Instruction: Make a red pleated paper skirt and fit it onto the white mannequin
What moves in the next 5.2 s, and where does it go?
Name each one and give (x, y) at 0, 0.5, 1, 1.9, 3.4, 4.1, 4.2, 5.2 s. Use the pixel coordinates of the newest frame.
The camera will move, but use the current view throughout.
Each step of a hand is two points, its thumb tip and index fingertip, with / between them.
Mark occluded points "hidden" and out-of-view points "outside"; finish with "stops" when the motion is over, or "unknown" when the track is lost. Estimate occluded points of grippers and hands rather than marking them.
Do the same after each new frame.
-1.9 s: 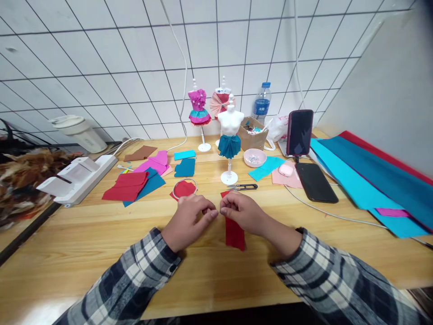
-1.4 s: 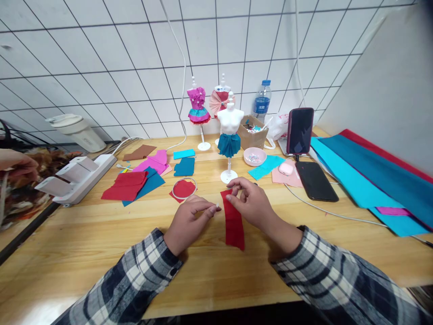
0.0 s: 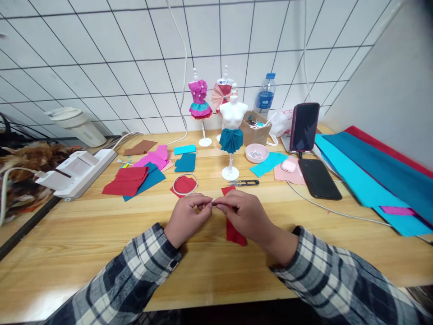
left hand: (211, 204)/(215, 208) (213, 204)/(218, 206) (216, 207)/(222, 207) (213, 200)/(220, 202) (218, 201)/(222, 203) (239, 230)/(235, 220) (247, 233)/(240, 222) (252, 230)/(244, 216)
right hand: (218, 206)/(211, 204) (219, 206)/(214, 204) (223, 202)/(227, 202) (258, 119)/(257, 111) (220, 199)/(218, 200) (253, 195)/(249, 198) (252, 196)/(249, 199) (261, 203)/(249, 200)

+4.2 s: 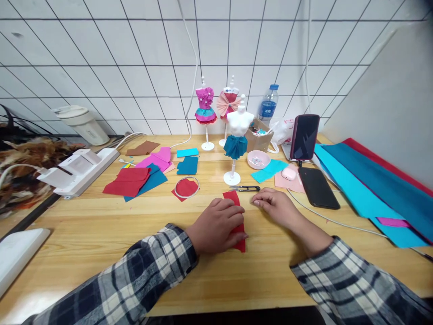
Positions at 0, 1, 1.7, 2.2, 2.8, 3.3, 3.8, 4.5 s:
thin white tape roll: (187, 187) (187, 187) (187, 187) (189, 185) (186, 172) (220, 202) (208, 197) (205, 198)
left hand: (248, 238)/(241, 227) (252, 236)/(245, 221) (251, 231)/(244, 222) (185, 197)/(186, 196) (187, 186)/(188, 186) (218, 215)/(222, 217) (214, 211)/(220, 210) (213, 208)/(218, 205)
right hand: (253, 202)/(250, 205) (262, 209)/(249, 206) (268, 200)/(257, 200) (271, 188)/(260, 186) (231, 196)/(223, 191) (230, 194)/(221, 188) (219, 204)/(218, 200) (219, 204)/(213, 194)

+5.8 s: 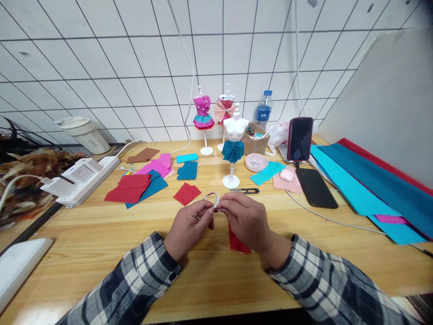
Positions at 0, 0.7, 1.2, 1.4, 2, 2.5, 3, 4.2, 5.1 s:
thin white tape roll: (210, 203) (182, 191) stops
left hand: (216, 211)/(218, 215) (216, 210)/(213, 214) (215, 209)/(220, 217) (214, 210)/(218, 221) (217, 216)/(217, 222) (212, 212)/(212, 221) (214, 214)/(212, 224) (216, 215)/(214, 225) (214, 217)/(213, 227)
right hand: (222, 207)/(216, 209) (223, 209)/(222, 211) (229, 200)/(226, 194) (221, 212)/(216, 211) (222, 211)/(220, 216) (218, 212)/(214, 213) (219, 213)/(217, 214) stops

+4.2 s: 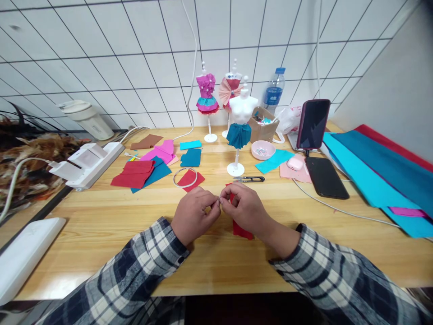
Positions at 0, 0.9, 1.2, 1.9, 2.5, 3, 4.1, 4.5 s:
long red paper strip: (241, 226) (241, 226) (241, 226) (241, 226) (241, 226) (241, 226) (241, 226) (241, 210)
left hand: (219, 201)/(216, 211) (216, 203)/(216, 212) (218, 201)/(217, 209) (217, 202)/(217, 211) (216, 208)/(225, 212) (215, 203)/(225, 201) (231, 214)/(230, 205) (255, 232)/(246, 219)
right hand: (223, 202)/(222, 202) (223, 202)/(222, 203) (222, 199)/(219, 199) (224, 201)/(224, 202) (277, 117)/(278, 113) (283, 115)/(279, 109) (259, 196)/(255, 196) (260, 200)/(255, 201)

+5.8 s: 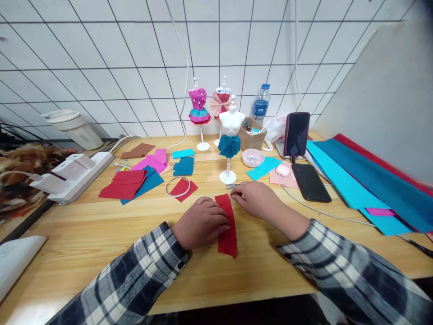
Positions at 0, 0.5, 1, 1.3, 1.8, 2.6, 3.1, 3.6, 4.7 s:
long red paper strip: (228, 226) (225, 234) (224, 234) (223, 234) (224, 234) (220, 234) (219, 235) (220, 229) (220, 194)
left hand: (229, 227)/(230, 226) (222, 204)/(218, 198) (219, 204)/(218, 206) (218, 205)/(218, 205) (215, 205)/(219, 207) (218, 203)/(217, 205) (220, 203)/(216, 205) (222, 205)/(219, 194) (221, 212)/(220, 214)
right hand: (235, 196)/(233, 199) (228, 201)/(226, 201) (224, 204)/(223, 203) (227, 203)/(225, 204) (227, 204)/(225, 206) (225, 202)/(223, 200) (226, 202)/(225, 203) (228, 198)/(226, 199) (230, 213)/(227, 208)

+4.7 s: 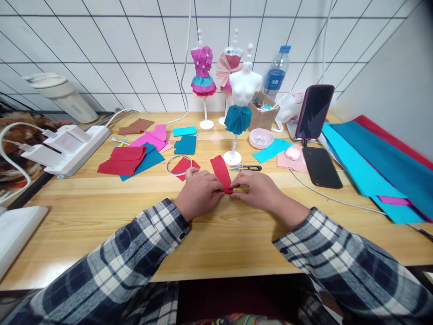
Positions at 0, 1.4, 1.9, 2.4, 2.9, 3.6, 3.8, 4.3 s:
long red paper strip: (222, 174) (223, 176) (216, 178) (238, 221) (226, 217) (220, 213) (220, 213) (214, 211)
left hand: (223, 191)/(222, 194) (222, 190)/(214, 177) (227, 191)/(226, 191) (226, 184)/(237, 216) (227, 191)/(224, 190) (225, 187)/(225, 184) (226, 185)/(224, 186) (221, 183)/(221, 186)
right hand: (232, 193)/(229, 188) (234, 192)/(233, 194) (231, 191)/(227, 187) (249, 186)/(249, 185) (232, 187)/(230, 189) (233, 188)/(231, 189) (233, 187)/(231, 189) (256, 173)/(255, 170)

